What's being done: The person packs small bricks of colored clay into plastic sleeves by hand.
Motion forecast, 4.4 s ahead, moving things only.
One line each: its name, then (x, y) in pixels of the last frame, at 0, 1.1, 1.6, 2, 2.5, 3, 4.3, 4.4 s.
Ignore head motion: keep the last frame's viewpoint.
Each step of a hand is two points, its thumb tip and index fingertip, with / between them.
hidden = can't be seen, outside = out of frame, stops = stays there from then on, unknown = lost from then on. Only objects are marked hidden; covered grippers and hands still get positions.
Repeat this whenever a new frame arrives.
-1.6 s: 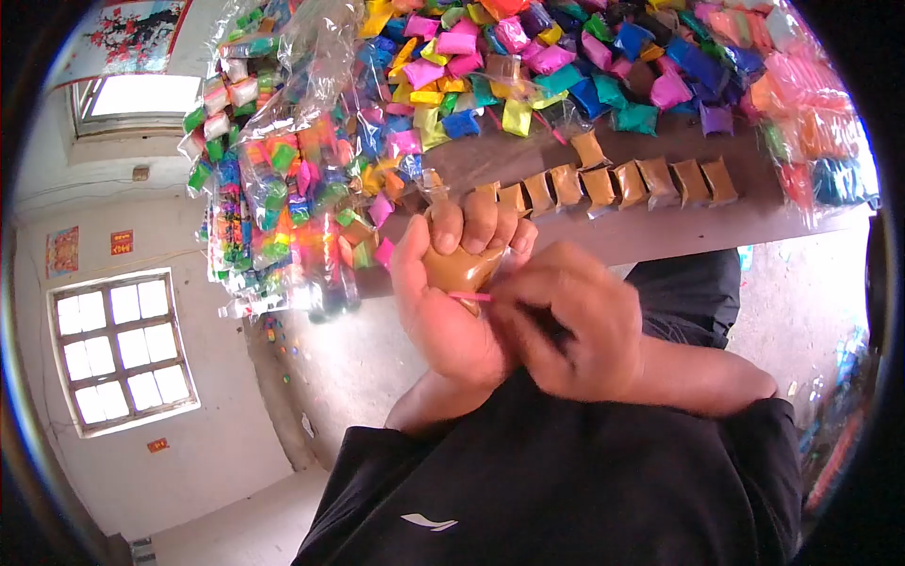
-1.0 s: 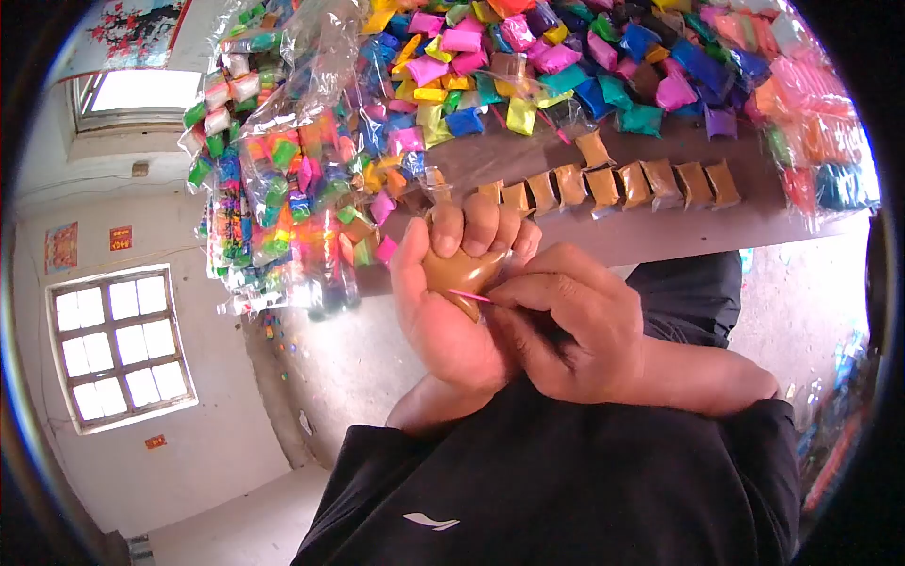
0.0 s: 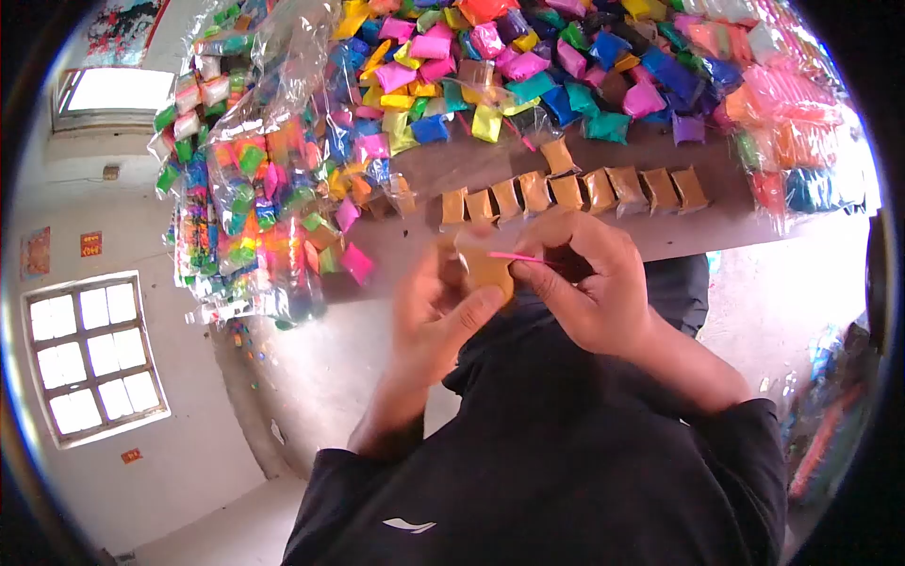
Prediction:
brown clay packet: (485, 270) (487, 292) (471, 292) (462, 298) (454, 307) (454, 316) (460, 310) (464, 312)
pink plastic clay tool: (520, 258) (514, 293) (489, 315) (485, 319) (482, 329) (496, 305) (477, 318) (480, 325)
left hand: (491, 276)/(484, 232) (517, 301)/(509, 275) (500, 287)/(485, 272) (493, 283)/(482, 274) (493, 287)/(485, 277) (497, 294)/(485, 284) (479, 326)/(504, 301) (484, 332)/(510, 304)
right hand: (526, 264)/(532, 250) (529, 311)/(537, 302) (513, 321)/(523, 320) (504, 327)/(518, 327) (500, 341)/(513, 338) (518, 320)/(534, 320) (511, 322)/(513, 316) (514, 325)/(516, 316)

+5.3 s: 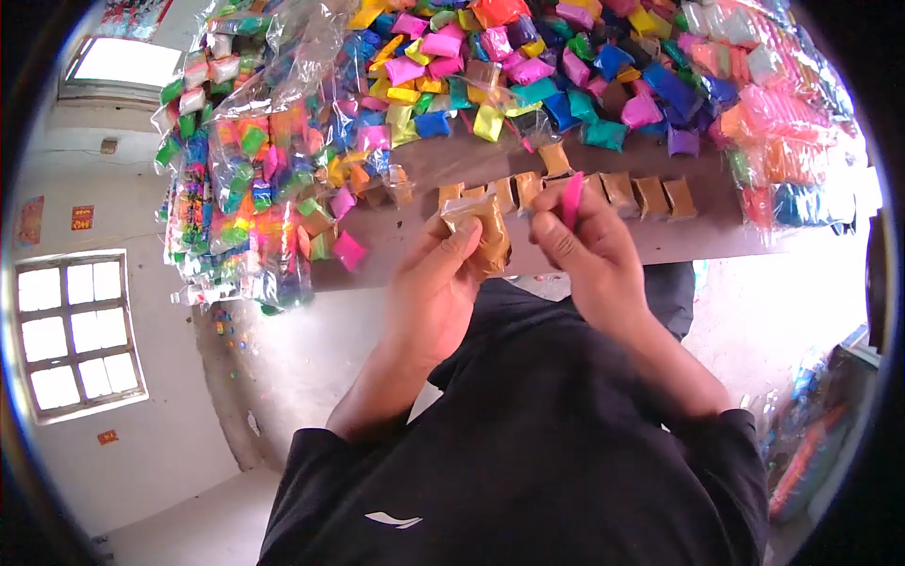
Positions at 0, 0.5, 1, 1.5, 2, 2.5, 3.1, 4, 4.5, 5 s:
brown clay packet: (481, 233) (493, 234) (499, 237) (502, 258) (508, 255) (517, 235) (517, 226) (531, 251) (533, 294) (548, 302)
pink plastic clay tool: (571, 201) (557, 229) (565, 233) (551, 231) (563, 228) (591, 223) (591, 227) (646, 157) stops
left hand: (452, 218)/(478, 197) (482, 230)/(493, 208) (484, 220)/(493, 214) (474, 221)/(477, 232) (499, 260)/(504, 254) (500, 255)/(497, 232) (526, 238)/(519, 212) (547, 268)/(544, 259) (526, 292)/(536, 309) (503, 333)/(511, 359)
right hand: (544, 217)/(540, 204) (499, 263)/(507, 243) (513, 249)/(517, 248) (500, 255)/(506, 248) (514, 250)/(512, 241) (550, 228)/(547, 233) (548, 221)/(550, 241) (539, 249)/(535, 235) (556, 291)/(543, 266) (564, 280)/(562, 275)

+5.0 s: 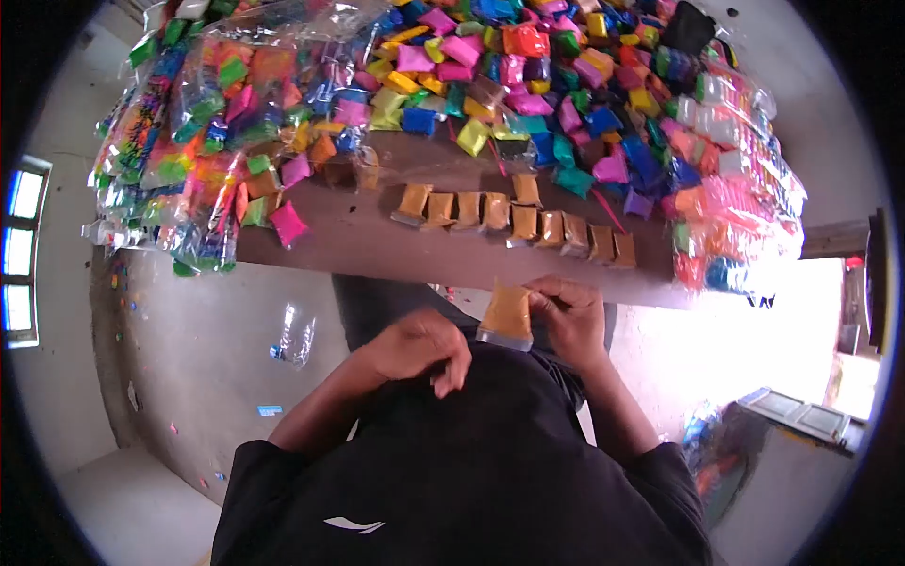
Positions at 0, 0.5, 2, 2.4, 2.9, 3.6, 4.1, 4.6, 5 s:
brown clay packet: (506, 316) (517, 350) (495, 280) (495, 288) (484, 285) (498, 293) (492, 293) (435, 205) (408, 131)
clear plastic sleeve: (414, 164) (414, 164) (414, 164) (414, 164) (414, 164) (414, 164) (414, 164) (373, 166) (381, 157)
left hand: (474, 337)/(472, 365) (486, 343)/(500, 315) (484, 305)/(474, 294) (480, 306)/(472, 299) (468, 306)/(461, 301) (475, 312)/(468, 284) (470, 304)/(465, 286) (353, 182)/(341, 173) (368, 181)/(350, 164)
right hand: (526, 298)/(524, 293) (519, 320)/(511, 315) (504, 306)/(514, 294) (511, 312)/(516, 305) (529, 308)/(532, 302) (490, 313)/(493, 280) (481, 312)/(485, 282) (434, 226)/(440, 183) (400, 151)/(412, 123)

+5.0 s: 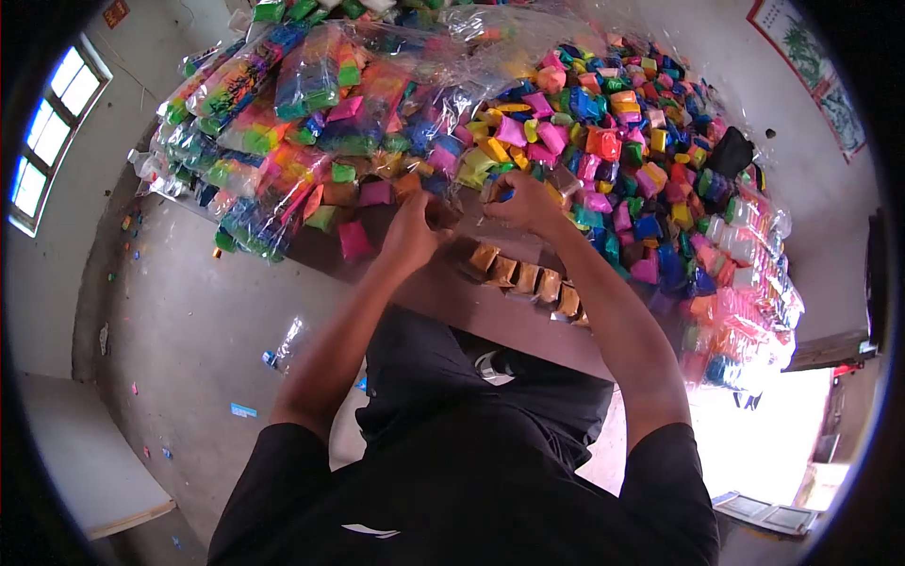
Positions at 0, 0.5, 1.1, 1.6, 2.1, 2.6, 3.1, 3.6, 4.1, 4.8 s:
brown clay packet: (495, 195) (488, 208) (475, 212) (473, 210) hidden hidden hidden hidden hidden hidden
clear plastic sleeve: (455, 209) (471, 212) (464, 205) (467, 207) (471, 204) (471, 209) (470, 212) (470, 208) (478, 212) (481, 216)
brown clay packet: (503, 270) (503, 270) (503, 270) (503, 270) (503, 270) (501, 271) (510, 265) (495, 211) (496, 214) hidden
left hand: (447, 227)/(435, 206) (462, 236)/(452, 218) (479, 210)/(445, 202) (467, 206)/(444, 200) (476, 210)/(450, 195) (478, 211)/(456, 204) (477, 209)/(451, 202) (477, 213)/(450, 205) (473, 209)/(466, 188) (467, 237)/(493, 222)
right hand: (486, 210)/(499, 189) (492, 224)/(496, 194) (488, 222)/(485, 202) (495, 222)/(492, 205) (485, 210)/(487, 196) (506, 282)/(482, 267) (506, 273)/(500, 263) (491, 201)/(501, 201) (499, 207)/(503, 203) (494, 280)/(484, 272)

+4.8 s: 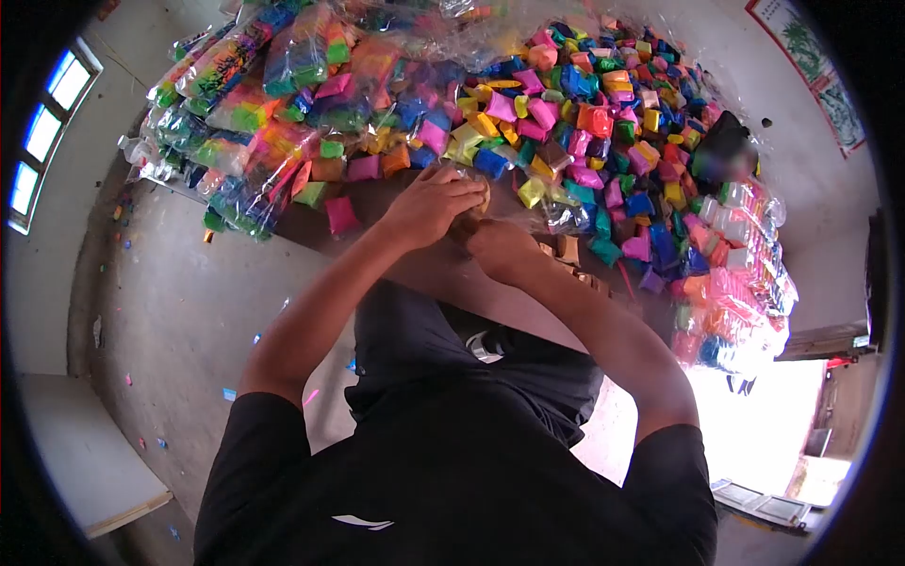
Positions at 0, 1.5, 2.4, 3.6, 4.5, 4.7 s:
clear plastic sleeve: (470, 190) (483, 190) (491, 195) (481, 196) stops
brown clay packet: (468, 231) (503, 194) hidden hidden hidden hidden
brown clay packet: (519, 252) (519, 252) (519, 252) (518, 235) (499, 211) (497, 197)
left hand: (456, 209)/(482, 195) (476, 205)/(485, 185) (480, 206)/(495, 180) (479, 209)/(491, 190) (481, 212)/(488, 191) (484, 211)/(490, 175)
right hand: (483, 254)/(473, 246) (506, 205)/(510, 181) (506, 211)/(502, 191) (517, 256)/(517, 250) (503, 234)/(501, 223) (499, 192)/(511, 186)

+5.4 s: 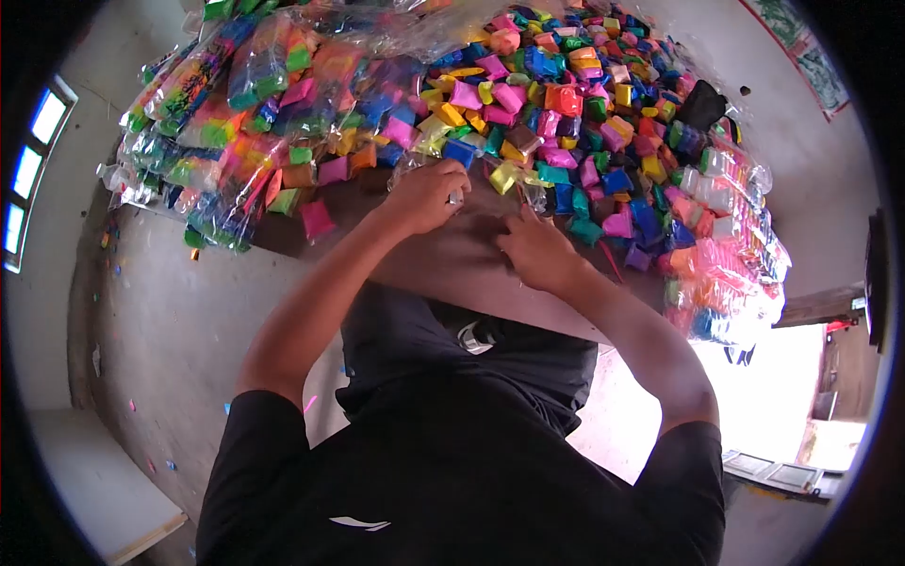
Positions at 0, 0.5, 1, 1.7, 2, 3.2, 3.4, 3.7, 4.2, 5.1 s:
clear plastic sleeve: (452, 190) (450, 189) (446, 185) (461, 190) (459, 192) (462, 200) (465, 199) (462, 191) (458, 188) (476, 196)
brown clay packet: (511, 243) (499, 230) (469, 190) hidden hidden hidden hidden hidden hidden hidden
brown clay packet: (537, 266) (537, 266) (537, 266) (537, 265) (510, 253) hidden hidden hidden hidden hidden
brown clay packet: hidden (550, 229) (550, 229) (550, 229) (543, 234) (514, 254) (484, 251) (488, 200) hidden hidden
left hand: (457, 201)/(466, 188) (449, 204)/(467, 182) (462, 204)/(471, 155) (471, 211)/(476, 190) (466, 207)/(474, 190) (474, 214)/(482, 187) (478, 213)/(482, 189) (477, 212)/(481, 192) (480, 200)/(478, 187) (488, 217)/(501, 197)
right hand: (516, 259)/(508, 248) (502, 248)/(498, 243) (462, 198)/(476, 175) (546, 271)/(529, 258) (509, 261)/(501, 246) (512, 273)/(504, 260) (473, 256)/(470, 255) (490, 177)/(499, 180) (491, 189)/(499, 191) (565, 269)/(555, 245)

